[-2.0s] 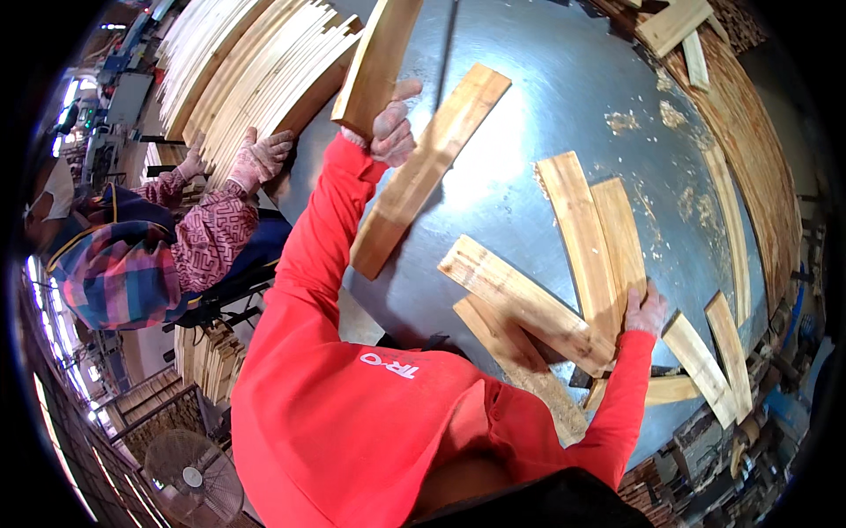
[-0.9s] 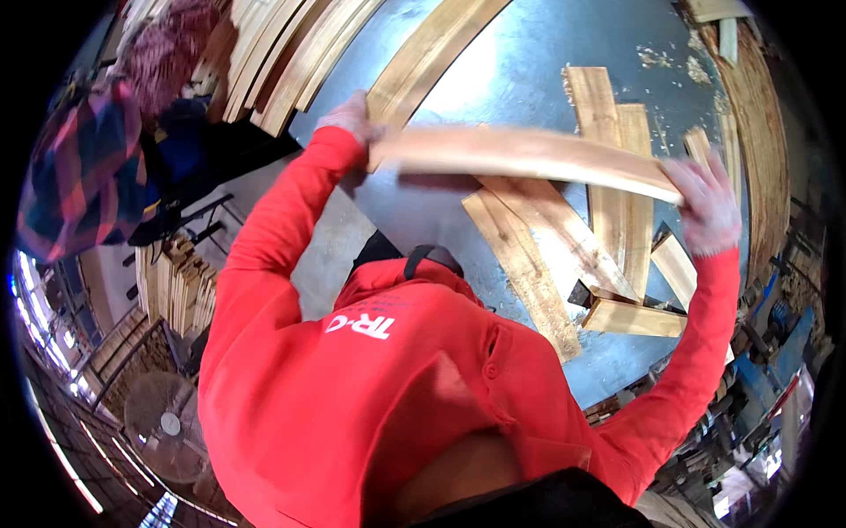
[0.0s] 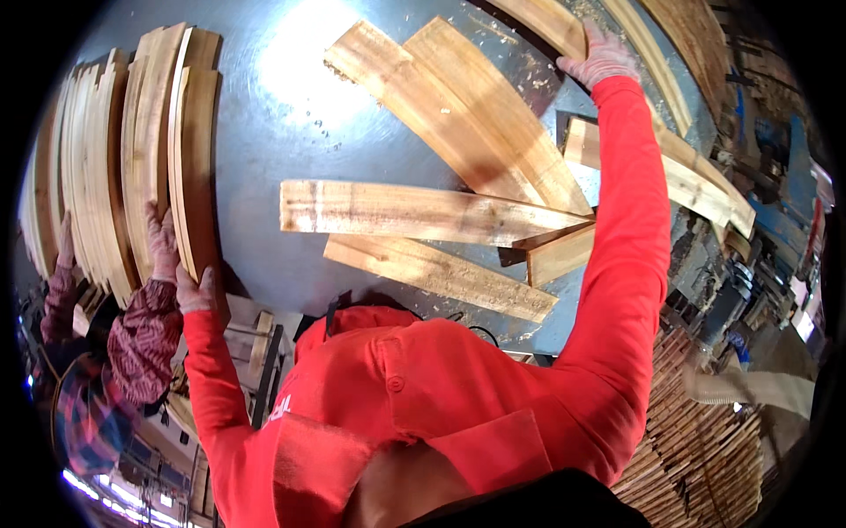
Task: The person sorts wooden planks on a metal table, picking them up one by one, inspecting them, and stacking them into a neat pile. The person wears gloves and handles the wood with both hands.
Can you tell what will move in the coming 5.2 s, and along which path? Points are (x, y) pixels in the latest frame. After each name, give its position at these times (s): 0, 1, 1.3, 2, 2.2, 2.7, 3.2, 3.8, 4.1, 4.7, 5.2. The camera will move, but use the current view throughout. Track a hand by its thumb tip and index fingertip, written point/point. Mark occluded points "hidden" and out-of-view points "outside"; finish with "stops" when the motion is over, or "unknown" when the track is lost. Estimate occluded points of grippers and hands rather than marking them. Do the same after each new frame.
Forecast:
honey-brown wooden plank: (189, 152) (186, 186) stops
tan wooden plank: (200, 191) (200, 227) stops
pale wooden plank: (542, 20) (385, 149) (463, 151) (475, 160) hidden hidden hidden hidden hidden hidden (552, 72)
plank with reddish streak: hidden (591, 93) (497, 81) (443, 138) (440, 145) (483, 79) (457, 142) (469, 115) stops
yellowish wooden plank: hidden (669, 158) (669, 158) (664, 213) (661, 221) (593, 96) (177, 8) hidden hidden hidden hidden
smooth pale plank: (668, 178) (668, 178) (668, 178) (668, 178) (668, 178) (668, 178) (668, 178) (668, 178) (694, 182) (532, 57) (440, 89)
long striped plank: (650, 59) (650, 59) (650, 59) (650, 59) (650, 59) (650, 59) (650, 59) (650, 59) (650, 59) (650, 59) outside
left hand: (206, 268)/(189, 255) (363, 219)/(356, 205) (422, 206)/(395, 167) (420, 205)/(413, 169) (421, 199)/(409, 164) (452, 210)/(462, 220) (192, 118)/(220, 107) outside (574, 92)/(563, 63) (527, 58)/(537, 70) (427, 133)/(428, 96)
right hand: (565, 61)/(589, 19) (594, 157)/(635, 120) (524, 46)/(541, 70) (641, 180)/(634, 166) (635, 183)/(622, 177) (561, 101)/(579, 82) (465, 74)/(480, 30) (642, 133)/(676, 94) (637, 123)/(654, 116) (646, 59)/(684, 54) outside

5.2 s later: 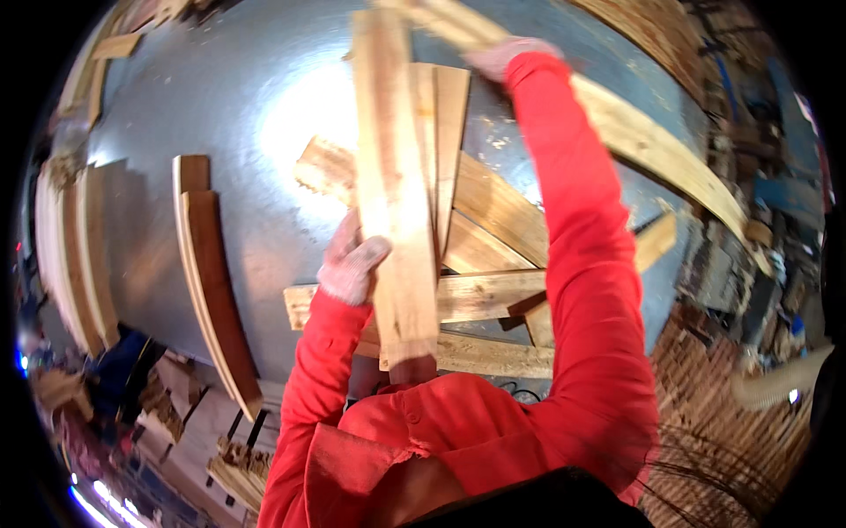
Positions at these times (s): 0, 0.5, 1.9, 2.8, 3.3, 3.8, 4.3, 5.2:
honey-brown wooden plank: (193, 277) (193, 277) (193, 277) (193, 277) (193, 277) (193, 277) (201, 293) (137, 445)
tan wooden plank: (215, 304) (215, 304) (215, 304) (215, 304) (215, 304) (215, 304) (195, 320) (133, 455)
smooth pale plank: (394, 185) (355, 196) (196, 318) (155, 239) (149, 217) (163, 305) stops
long striped plank: (449, 24) (496, 79) (460, 48) (302, 101) (218, 140) (369, 106) (286, 294) (140, 417)
long pale knotty plank: (648, 143) (563, 179) (680, 159) hidden hidden hidden hidden hidden
left hand: (380, 238)/(382, 197) (344, 258)/(333, 223) (235, 369)/(202, 357) (156, 294)/(153, 296) (157, 299)/(144, 285) (212, 341)/(174, 304) (228, 355)/(217, 331) (154, 438)/(149, 432)
right hand: (458, 47)/(492, 38) (585, 212)/(583, 144) (507, 157)/(546, 113) (300, 225)/(375, 168) (229, 209)/(266, 157) (404, 244)/(421, 214) (279, 221)/(257, 226) (194, 296)/(215, 261)

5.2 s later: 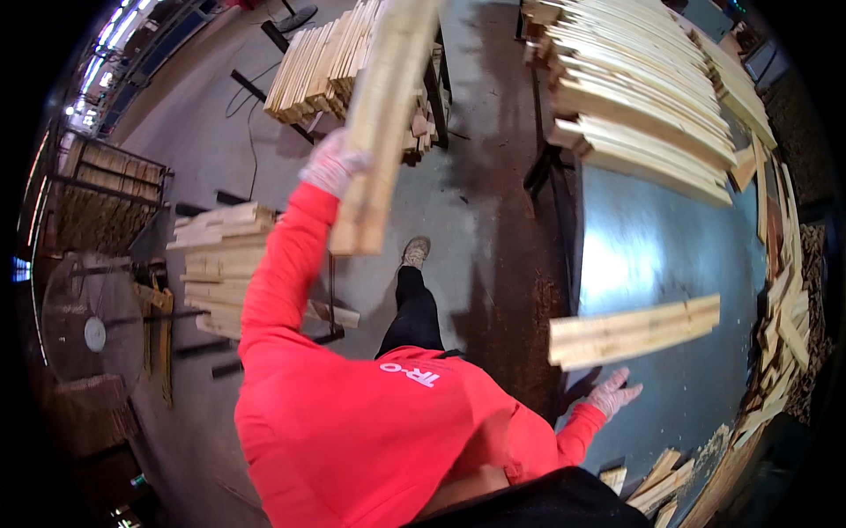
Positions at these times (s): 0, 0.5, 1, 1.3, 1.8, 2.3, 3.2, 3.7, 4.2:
honey-brown wooden plank: (375, 119) (330, 69) (329, 64) (311, 51) hidden hidden hidden hidden hidden
tan wooden plank: (386, 125) (335, 71) (333, 67) (316, 54) hidden hidden hidden hidden hidden
plank with reddish streak: (652, 521) (652, 521) (652, 521) (652, 521) (652, 521) (641, 519) (624, 429) (640, 448) (660, 461)
smooth pale plank: (634, 333) (644, 343) (636, 357) (642, 352) (652, 196) stops
long striped plank: (397, 119) (340, 74) (339, 72) (321, 59) hidden hidden hidden hidden hidden
sawdust-covered plank: (563, 516) (563, 516) (563, 516) (563, 516) (563, 516) (563, 516) outside (645, 484) (624, 438)
left hand: (363, 155)/(361, 130) (328, 82)/(317, 82) (329, 73)/(308, 82) (329, 63)/(324, 61) (492, 165)/(508, 140) (603, 479)/(601, 469) (573, 400)/(606, 396) (622, 418)/(617, 406) (624, 456)/(622, 444)
right hand: (627, 369)/(640, 385) (616, 331)/(625, 373) (621, 326)/(625, 365) (630, 324)/(636, 341) (580, 204)/(591, 190) (614, 501)/(612, 497) outside/(572, 526) (631, 503)/(651, 493) (656, 514)/(683, 507)

